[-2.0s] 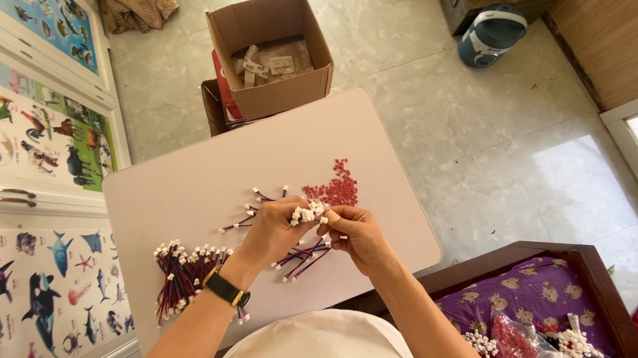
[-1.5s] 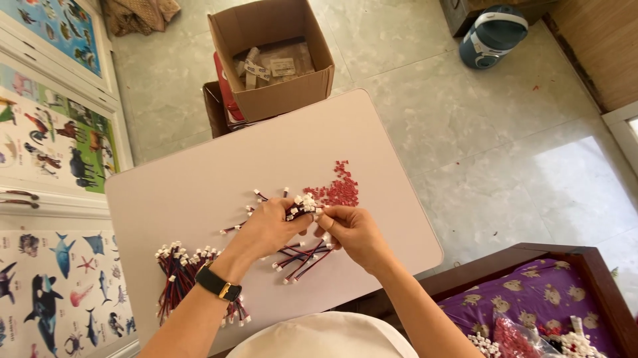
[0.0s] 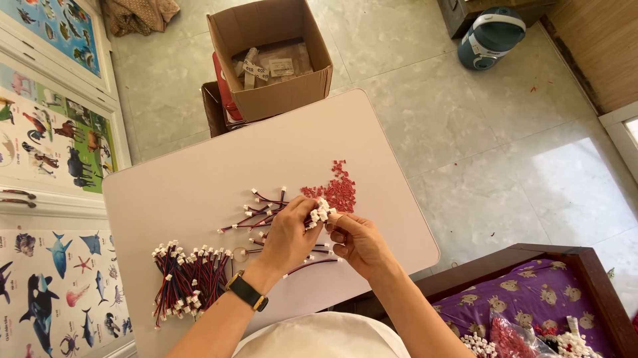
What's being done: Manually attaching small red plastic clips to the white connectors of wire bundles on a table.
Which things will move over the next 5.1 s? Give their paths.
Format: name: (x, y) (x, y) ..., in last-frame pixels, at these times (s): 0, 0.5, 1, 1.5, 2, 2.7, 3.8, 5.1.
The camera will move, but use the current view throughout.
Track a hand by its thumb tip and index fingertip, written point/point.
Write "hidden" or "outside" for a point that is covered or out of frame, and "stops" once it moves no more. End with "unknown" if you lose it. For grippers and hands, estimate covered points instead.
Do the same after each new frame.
bundle of wires with white connectors: (318, 214) (304, 210) (302, 210) (301, 211) (307, 213) (301, 198) (319, 208) (312, 218)
red-blue wire with white connectors: (328, 221) (310, 240) (314, 230) (316, 216) (324, 214) (316, 210) hidden hidden
red-blue wire with white connectors: hidden hidden hidden hidden hidden hidden (319, 236) (327, 224)
left hand: (325, 219)/(322, 210) (328, 219)/(309, 229) (318, 222)/(300, 233) (323, 215)/(303, 230) (327, 216)/(316, 227) (326, 217)/(320, 213) (323, 221)/(316, 215) (328, 229)/(313, 235)
right hand: (332, 216)/(327, 214) (329, 214)/(323, 216) (328, 211)/(341, 198) (331, 204)/(328, 209) (332, 208)/(327, 210) (321, 209)/(319, 212) (331, 237)/(329, 231) (333, 220)/(329, 224)

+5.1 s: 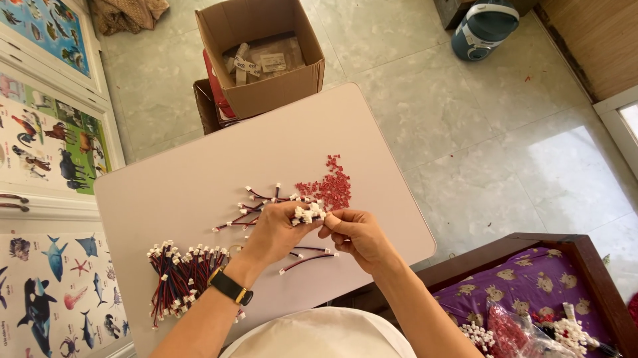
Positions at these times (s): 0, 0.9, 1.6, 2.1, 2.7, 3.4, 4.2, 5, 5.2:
bundle of wires with white connectors: (306, 214) (261, 192) (319, 201) (300, 199) (303, 205) (295, 203) (311, 201) (302, 200) (300, 203)
red-blue wire with white connectors: hidden (291, 222) (311, 234) (307, 226) (317, 219) (309, 213) hidden hidden hidden
red-blue wire with white connectors: hidden (303, 244) (303, 244) (303, 244) (303, 244) (303, 244) (297, 252) (314, 219) (315, 216)
left hand: (323, 224)/(308, 230) (271, 196)/(259, 192) (314, 210)/(310, 205) (315, 218)/(309, 214) (316, 220)/(303, 224) (321, 219)/(307, 217) (316, 217)/(305, 196) (321, 210)/(310, 218) (321, 211)/(300, 220)
right hand: (328, 216)/(324, 219) (317, 221)/(319, 219) (328, 235)/(324, 231) (324, 224)/(319, 219) (323, 214)/(323, 216) (314, 216)/(313, 220) (318, 255)/(317, 249) (324, 209)/(320, 209) (324, 210)/(318, 209)

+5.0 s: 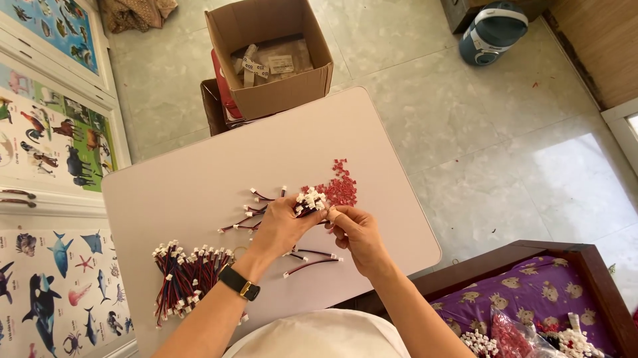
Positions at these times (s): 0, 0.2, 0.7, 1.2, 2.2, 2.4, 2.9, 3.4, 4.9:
bundle of wires with white connectors: (308, 203) (307, 207) (307, 210) (313, 202) (319, 199) (320, 204) (315, 206) (300, 207) (318, 212)
red-blue wire with white connectors: (311, 252) (311, 252) (311, 252) (311, 252) (316, 234) (327, 225) (331, 217) hidden hidden
red-blue wire with white connectors: hidden hidden hidden hidden hidden hidden (322, 235) (318, 235) (332, 219)
left hand: (327, 213)/(316, 221) (327, 215)/(306, 223) (323, 221)/(312, 224) (327, 219)/(314, 220) (327, 218)/(324, 212) (329, 219)/(327, 216) (340, 221)/(323, 226) (323, 222)/(309, 226) (329, 225)/(321, 223)
right hand: (330, 212)/(326, 212) (330, 214)/(324, 212) (328, 211)/(323, 214) (329, 212)/(326, 216) (332, 238)/(333, 229) (338, 218)/(333, 220) (338, 217)/(335, 217) (345, 247)/(339, 236) (334, 210)/(330, 218)

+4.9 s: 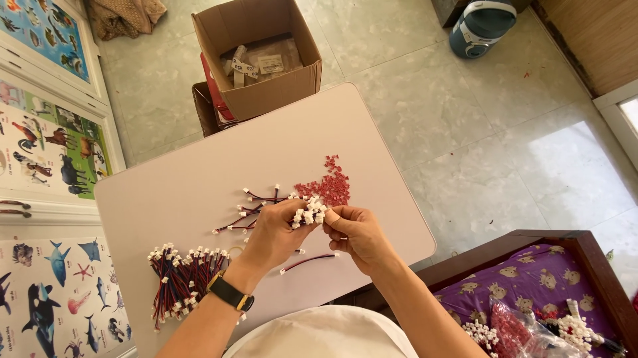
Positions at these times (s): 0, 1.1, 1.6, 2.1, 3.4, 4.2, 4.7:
bundle of wires with white connectors: (308, 213) (331, 219) (315, 214) (316, 215) (309, 217) (299, 216) (292, 207)
red-blue wire with white connectors: (308, 259) (326, 251) (326, 231) (327, 226) (321, 222) (314, 219) (306, 217)
left hand: (320, 225)/(312, 223) (327, 232)/(321, 228) (331, 229)/(322, 228) (327, 230)/(312, 233) (307, 224)/(313, 224) (309, 226)/(306, 229) (310, 227)/(300, 236)
right hand: (325, 210)/(322, 218) (340, 258)/(338, 251) (334, 225)/(329, 225) (337, 224)/(331, 224) (329, 214)/(326, 220) (324, 212)/(322, 219) (312, 215)/(311, 221)

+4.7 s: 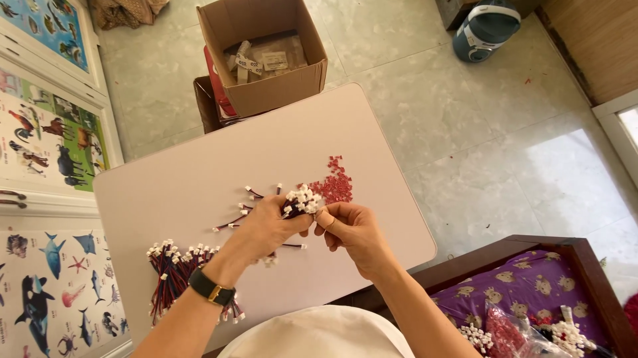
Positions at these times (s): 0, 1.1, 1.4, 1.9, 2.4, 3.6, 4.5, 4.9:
bundle of wires with white connectors: (299, 204) (326, 193) (331, 195) (318, 201) (318, 210) (294, 237) (284, 213) (267, 185)
red-blue wire with white connectors: (290, 245) (323, 221) (311, 232) (314, 240) (310, 242) (308, 243) (294, 226) hidden
left hand: (317, 224)/(306, 233) (317, 204)/(318, 196) (327, 201)/(329, 199) (313, 213)/(312, 211) (328, 230)/(320, 227) (305, 253)/(293, 255) (310, 236)/(292, 238) (284, 187)/(277, 209)
right hand: (318, 212)/(317, 218) (336, 219)/(332, 218) (332, 228)/(327, 229) (340, 235)/(336, 234) (332, 225)/(326, 226) (313, 239)/(312, 242) (304, 229)/(302, 231) (328, 198)/(326, 197)

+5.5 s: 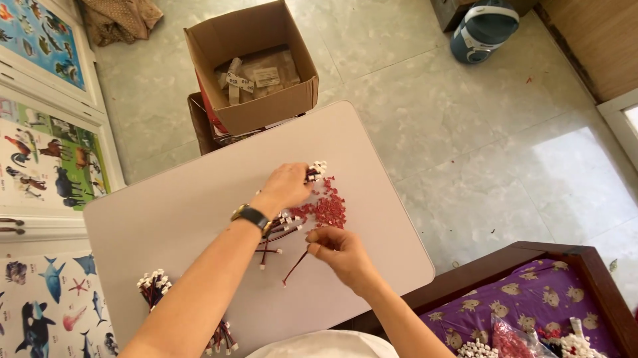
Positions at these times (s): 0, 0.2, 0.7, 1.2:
bundle of wires with white connectors: (314, 173) (296, 194) (262, 238) (257, 247)
red-blue wire with white connectors: (297, 263) (287, 256) (270, 267) (265, 269)
left hand: (311, 188)/(306, 183) (309, 212)/(298, 215) (287, 251)/(275, 254) (283, 257)/(263, 265)
right hand: (311, 248)/(308, 240) (314, 229)/(309, 229) (295, 239)/(292, 238) (289, 244)/(284, 245)

